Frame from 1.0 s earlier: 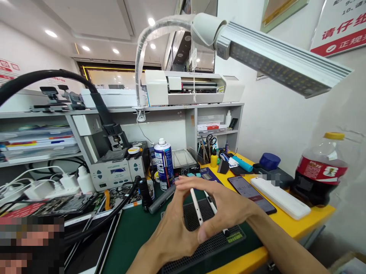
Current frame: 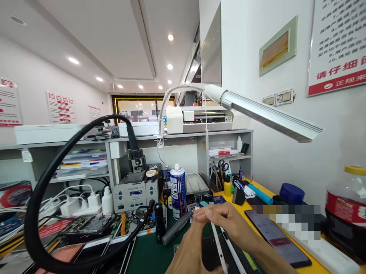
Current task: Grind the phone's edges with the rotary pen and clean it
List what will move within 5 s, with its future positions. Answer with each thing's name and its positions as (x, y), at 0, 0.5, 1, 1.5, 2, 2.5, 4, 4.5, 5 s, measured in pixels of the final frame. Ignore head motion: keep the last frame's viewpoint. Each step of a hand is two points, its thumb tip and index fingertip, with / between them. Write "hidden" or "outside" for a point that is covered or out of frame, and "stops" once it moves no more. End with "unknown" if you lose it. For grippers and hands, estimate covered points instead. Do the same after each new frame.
rose-gold smartphone: (218, 245) (215, 235) (212, 228) (213, 235) (213, 239) (214, 240) (213, 223) (214, 222) (206, 210)
left hand: (214, 267)/(205, 214) (219, 255)/(212, 205) (220, 249)/(213, 207) (221, 235)/(203, 204) (219, 231)/(200, 205) (220, 228)/(206, 206) (225, 231)/(213, 210) (229, 244)/(212, 202) (210, 228)/(206, 204)
right hand: (206, 211)/(197, 220) (204, 202)/(193, 209) (203, 217)/(193, 202) (206, 221)/(195, 196) (205, 221)/(194, 204) (204, 217)/(194, 200) (204, 194)/(201, 207) (203, 197)/(198, 207) unknown

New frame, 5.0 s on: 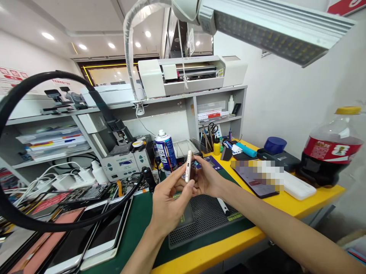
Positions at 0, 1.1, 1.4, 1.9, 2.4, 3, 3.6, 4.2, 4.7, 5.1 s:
rose-gold smartphone: (189, 168) (188, 170) (187, 170) (195, 182) (196, 182) (176, 183) (176, 196) (174, 196) (177, 197) (181, 203)
small white wipe: hidden hidden hidden hidden hidden hidden (192, 172) (184, 172) (166, 176) (144, 191)
left hand: (192, 182)/(189, 163) (184, 182)/(187, 168) (182, 181)/(186, 168) (189, 187)/(194, 177) (191, 187)/(196, 177) (166, 175)/(168, 171) (171, 176)/(173, 176) (166, 179)/(170, 183) (167, 185)/(172, 193) (169, 194)/(169, 202)

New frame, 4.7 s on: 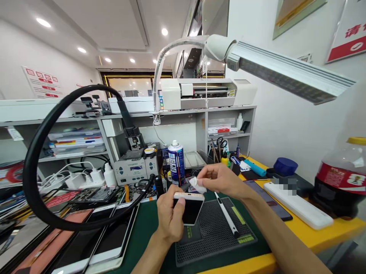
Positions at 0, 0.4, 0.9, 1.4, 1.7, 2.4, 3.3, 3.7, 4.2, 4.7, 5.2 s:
rose-gold smartphone: (191, 208) (196, 215) (197, 218) (200, 223) (198, 224) (199, 224) (185, 195) (212, 227) (208, 237) (205, 237) (205, 237)
small white wipe: (197, 184) (179, 196) (178, 202) (185, 205) (201, 185) (203, 188) (213, 172) (215, 169) (212, 175) (207, 188) (200, 185)
left hand: (182, 195)/(185, 203) (184, 204)/(183, 212) (187, 213)/(182, 218) (191, 218)/(186, 223) (191, 222)/(192, 222) (193, 219)/(198, 218) (181, 181)/(177, 189) (206, 245)/(225, 244) (203, 267)/(212, 245) (194, 184)/(194, 184) (187, 181)/(188, 181)
right hand: (196, 180)/(198, 183) (182, 202)/(187, 202) (184, 215)/(195, 206) (184, 215)/(193, 207) (199, 188)/(201, 192) (195, 187)/(197, 192) unknown

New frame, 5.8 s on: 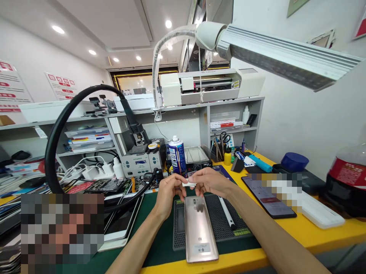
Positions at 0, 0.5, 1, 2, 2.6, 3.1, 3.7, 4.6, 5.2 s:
small white wipe: (190, 184) (189, 183) (188, 183) (197, 169) (197, 170) (196, 171) (189, 179) (187, 185) (188, 183)
black flashlight: (160, 177) (160, 177) (160, 177) (160, 177) (152, 186) (148, 187) stops
left hand: (184, 176)/(187, 176) (185, 175)/(186, 174) (186, 176)/(188, 175) (150, 169)/(149, 166) (156, 180)/(154, 176) (147, 177)/(142, 171) (190, 177)/(188, 176) (189, 179)/(188, 178) (189, 182)/(188, 181)
right hand: (189, 177)/(190, 185) (189, 185)/(188, 186) (187, 185)/(186, 184) (195, 168)/(196, 171) (195, 169)/(194, 171) (194, 170)/(193, 172) (187, 179)/(188, 180) (189, 177)/(188, 184) (188, 180)/(187, 184)

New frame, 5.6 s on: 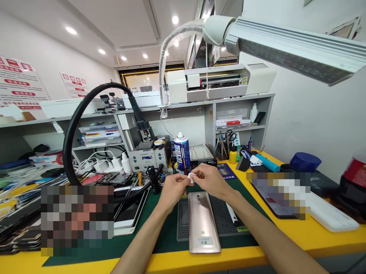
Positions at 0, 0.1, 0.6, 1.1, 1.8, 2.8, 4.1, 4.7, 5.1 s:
small white wipe: (191, 179) (191, 179) (191, 174) (190, 174) (195, 149) (183, 134) stops
left hand: (192, 178)/(191, 177) (192, 178)/(191, 177) (192, 175)/(191, 174) (189, 173)/(189, 172) (184, 149)/(180, 144) (184, 140)/(181, 134) unknown
right hand: (193, 175)/(191, 179) (193, 176)/(190, 179) (190, 177)/(186, 176) (189, 173)/(187, 176) (192, 146)/(191, 147) (180, 133)/(181, 132) stops

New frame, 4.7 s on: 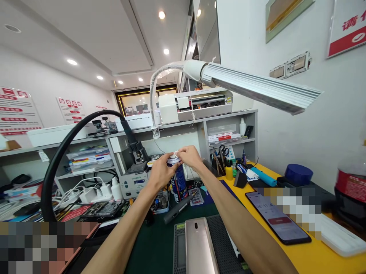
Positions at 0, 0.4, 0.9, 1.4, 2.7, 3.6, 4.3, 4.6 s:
rose-gold smartphone: (200, 247) (200, 247) (200, 247) (200, 247) (201, 253) stops
small white wipe: (176, 154) (176, 154) (180, 151) (203, 220) outside outside outside outside
left hand: (178, 160)/(175, 155) (178, 160)/(175, 154) (176, 162)/(173, 154) (169, 245)/(171, 241) outside outside/(196, 269) outside/(195, 273) outside/(195, 272)
right hand: (174, 152)/(176, 151) (174, 152)/(175, 151) (176, 151)/(178, 150) (199, 218)/(203, 225) outside outside outside outside

